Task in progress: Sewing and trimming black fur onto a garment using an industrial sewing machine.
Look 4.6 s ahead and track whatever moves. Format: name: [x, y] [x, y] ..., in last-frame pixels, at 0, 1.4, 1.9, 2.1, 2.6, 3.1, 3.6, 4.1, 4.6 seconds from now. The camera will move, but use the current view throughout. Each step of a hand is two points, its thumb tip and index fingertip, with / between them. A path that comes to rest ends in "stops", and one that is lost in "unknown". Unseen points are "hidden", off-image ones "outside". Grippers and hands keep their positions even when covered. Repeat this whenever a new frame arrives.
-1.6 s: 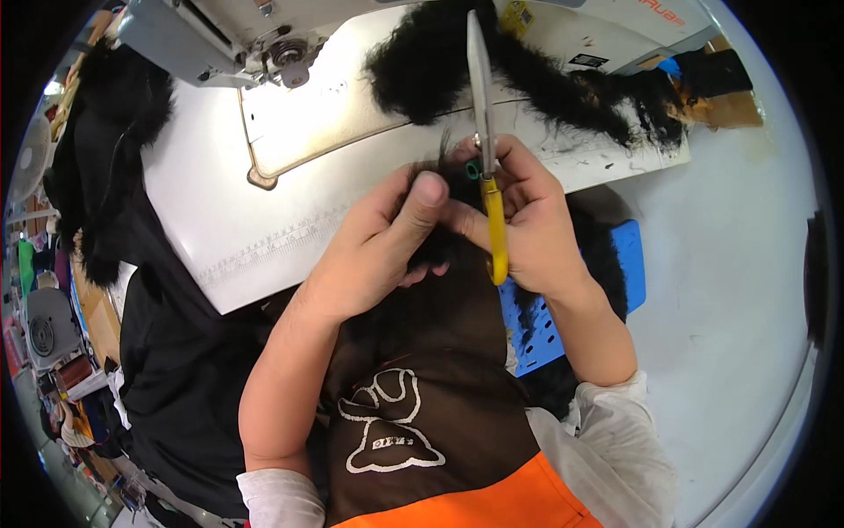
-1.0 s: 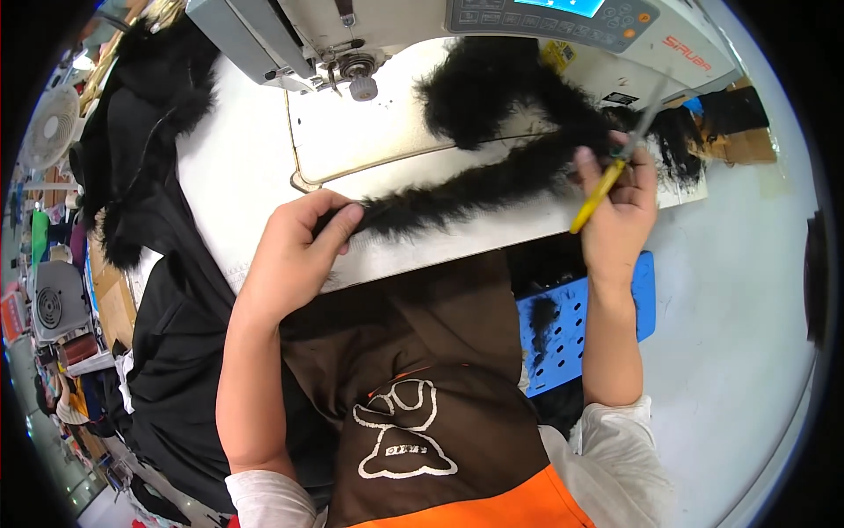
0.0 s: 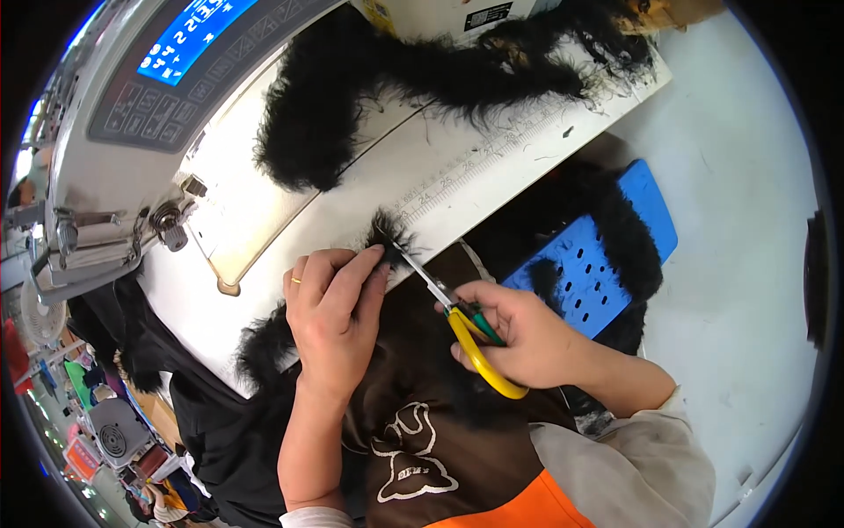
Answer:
yellow and green handled scissors: [452, 310] [431, 344] [433, 338] [438, 338] [443, 330] [454, 322] [504, 293] [507, 284] [511, 279]
black fur strip: [316, 297] [298, 310] [304, 299] [302, 299] [310, 300] [288, 313] [318, 313] [306, 318] [305, 324]
short black fur strip: [475, 393] [488, 438] [473, 426] [478, 427] [480, 416] [462, 375] [517, 358] [521, 351] [526, 346]
left hand: [376, 271]/[374, 250] [349, 292]/[344, 274] [351, 283]/[348, 266] [354, 280]/[351, 263] [359, 276]/[356, 259] [363, 278]/[356, 257] [268, 369]/[249, 359] [252, 378]/[234, 370] [249, 384]/[233, 378]
right hand: [457, 353]/[441, 311] [442, 384]/[426, 341] [443, 379]/[430, 330] [446, 381]/[430, 333] [448, 376]/[435, 330] [448, 369]/[431, 331] [496, 340]/[474, 303] [498, 335]/[480, 299] [506, 333]/[487, 295]

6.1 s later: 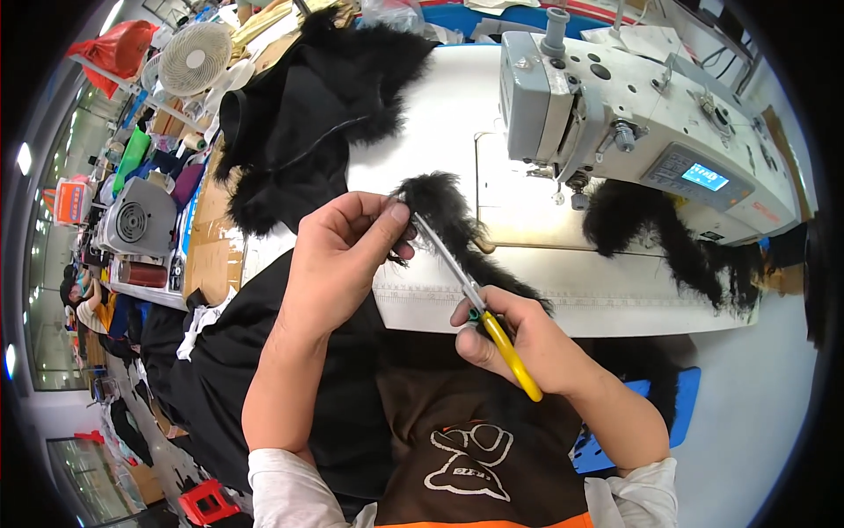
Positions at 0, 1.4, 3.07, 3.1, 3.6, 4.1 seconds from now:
yellow and green handled scissors: [483, 312] [514, 288] [700, 343] [709, 348] [715, 375] [701, 292]
black fur strip: [462, 238] [434, 228] [620, 241] stops
short black fur strip: hidden hidden [644, 375] [651, 374] [660, 339] [669, 293]
black fur strip with cord end: [688, 261] [688, 261] [688, 261] [688, 261] [702, 266] [680, 226]
left hand: [402, 208]/[406, 210] [354, 210]/[348, 201] [625, 393]/[642, 344] [628, 384]/[649, 346] [689, 277]/[688, 271] [659, 258]/[653, 268]
right hand: [450, 342]/[457, 326] [492, 292]/[507, 330] [685, 331]/[665, 327] [698, 335]/[675, 329] [700, 362]/[692, 364] [691, 305]/[700, 269]

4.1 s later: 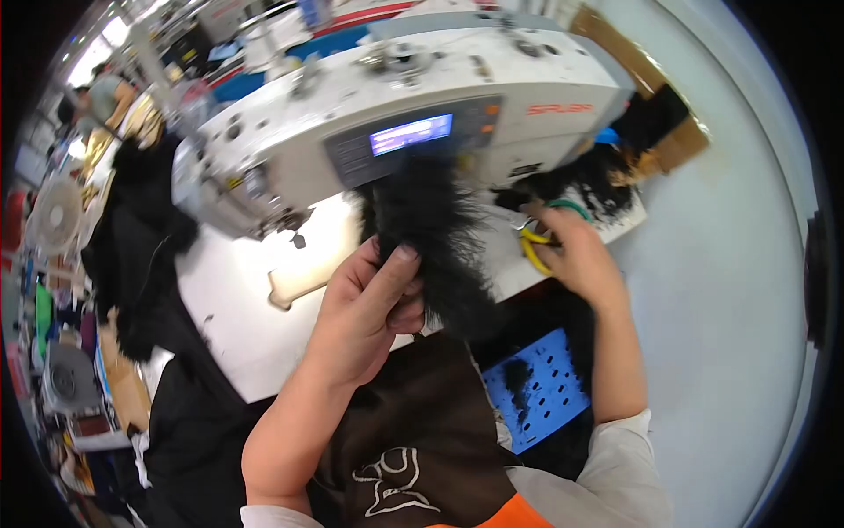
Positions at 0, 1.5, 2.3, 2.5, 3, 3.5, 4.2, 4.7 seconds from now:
yellow and green handled scissors: [534, 231] [511, 208] stops
short black fur strip: [442, 271] [267, 308] [271, 331] [274, 367] [258, 347] [253, 337] [256, 338] [266, 344]
black fur strip with cord end: [415, 198] hidden [320, 308] [316, 315] [334, 269] [330, 266] [337, 264] [328, 264]
left hand: [405, 245]/[409, 256] [283, 341]/[277, 325] [275, 328]/[269, 336] [277, 313]/[272, 314] [269, 281]/[270, 270] [300, 281]/[301, 268] [302, 273]/[298, 271] [303, 273]/[299, 267]
right hand: [539, 246]/[531, 207] [272, 307]/[276, 283] [300, 295]/[310, 294] [296, 298]/[302, 298] [331, 266]/[319, 250] [328, 258]/[325, 250] [328, 269]/[323, 252] [318, 256]/[316, 249]

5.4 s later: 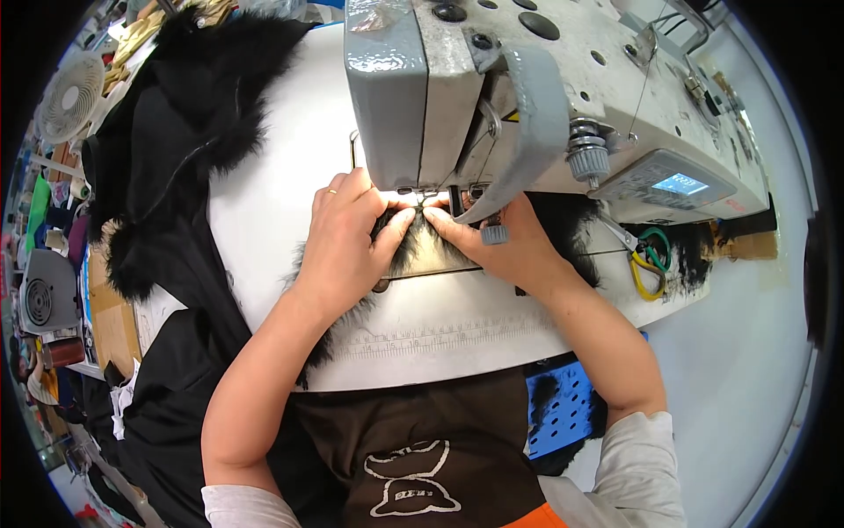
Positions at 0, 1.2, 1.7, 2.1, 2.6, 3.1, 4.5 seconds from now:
yellow and green handled scissors: [637, 252] [637, 252] [637, 252] [637, 252] [637, 252] [637, 252] [629, 236]
short black fur strip: [330, 304] [332, 293] [336, 297] [337, 298] [325, 303] [324, 340] [467, 314]
black fur strip with cord end: [448, 238] [460, 238] [465, 230] [465, 235] [453, 229] [474, 312] hidden
left hand: [402, 217]/[398, 209] [403, 207]/[390, 204] [407, 195]/[398, 191] [407, 196]/[396, 191] [406, 231]/[400, 219] [397, 319]/[385, 308] [458, 318]/[465, 310]
right hand: [431, 226]/[442, 204] [459, 227]/[451, 205] [475, 206]/[447, 189] [472, 209]/[442, 190] [452, 228]/[438, 210] [449, 311]/[456, 294] [657, 260]/[662, 230]

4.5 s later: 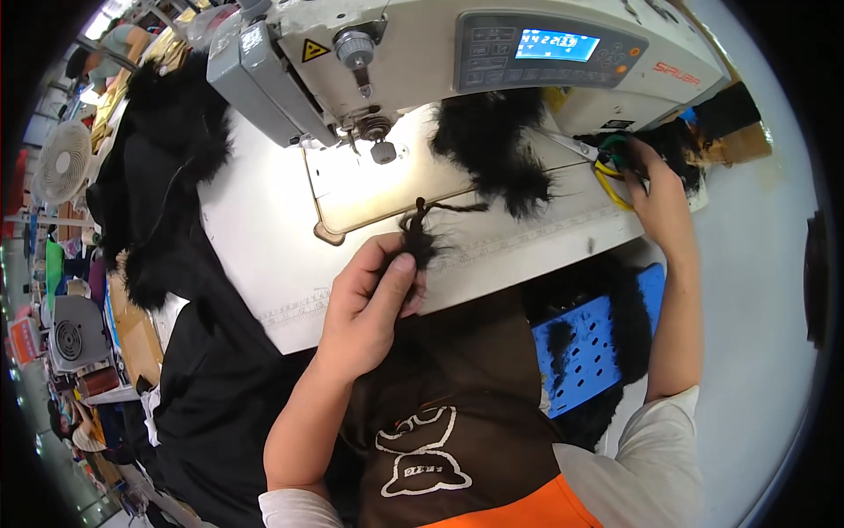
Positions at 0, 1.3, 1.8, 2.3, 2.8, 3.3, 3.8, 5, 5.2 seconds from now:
yellow and green handled scissors: [600, 158] [568, 356] [547, 320] [521, 330] [523, 328] [516, 341] [533, 337] [550, 324] [513, 311]
short black fur strip: [417, 251] [504, 313] [434, 279] [462, 270] [459, 269] [462, 268] [468, 274] [378, 295] [362, 265]
left hand: [406, 254]/[417, 248] [523, 311]/[517, 307] [441, 284]/[435, 272] [455, 282]/[465, 261] [453, 282]/[463, 261] [454, 281]/[464, 262] [430, 291]/[430, 270] [278, 329]/[269, 324] [272, 306]/[267, 307]
right hand: [631, 173]/[629, 142] [555, 372]/[561, 343] [550, 335]/[535, 331] [508, 356]/[518, 334] [506, 353]/[519, 333] [501, 364]/[513, 335] [516, 356]/[518, 336] [537, 328]/[537, 325] [498, 332]/[503, 311]

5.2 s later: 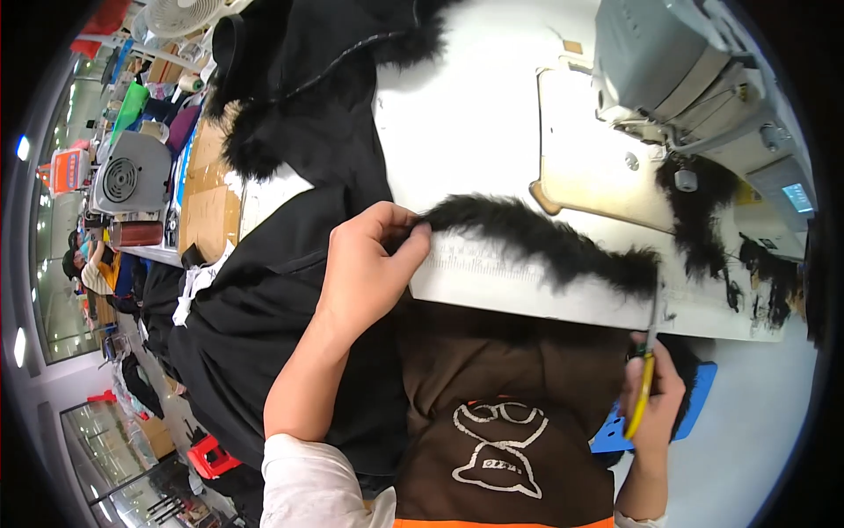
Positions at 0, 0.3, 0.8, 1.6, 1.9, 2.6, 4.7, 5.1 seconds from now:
yellow and green handled scissors: [649, 352] [524, 345] [497, 303] [739, 335] [767, 292] [775, 289] stops
short black fur strip: [541, 238] [552, 186] [554, 190] [551, 209] [551, 209] [566, 206] [571, 214] [571, 211]
left hand: [427, 233]/[414, 230] [435, 207]/[434, 219] [432, 213]/[430, 226] [492, 304]/[477, 291] [423, 195]/[420, 143] [424, 197]/[423, 185] [529, 157]/[534, 144] [545, 168]/[561, 160]
right hand: [625, 364]/[629, 345] [505, 367]/[502, 348] [477, 327]/[489, 318] [741, 327]/[739, 336] [768, 293]/[777, 293] [653, 246]/[669, 225] [618, 196]/[614, 177] [617, 206]/[616, 196]

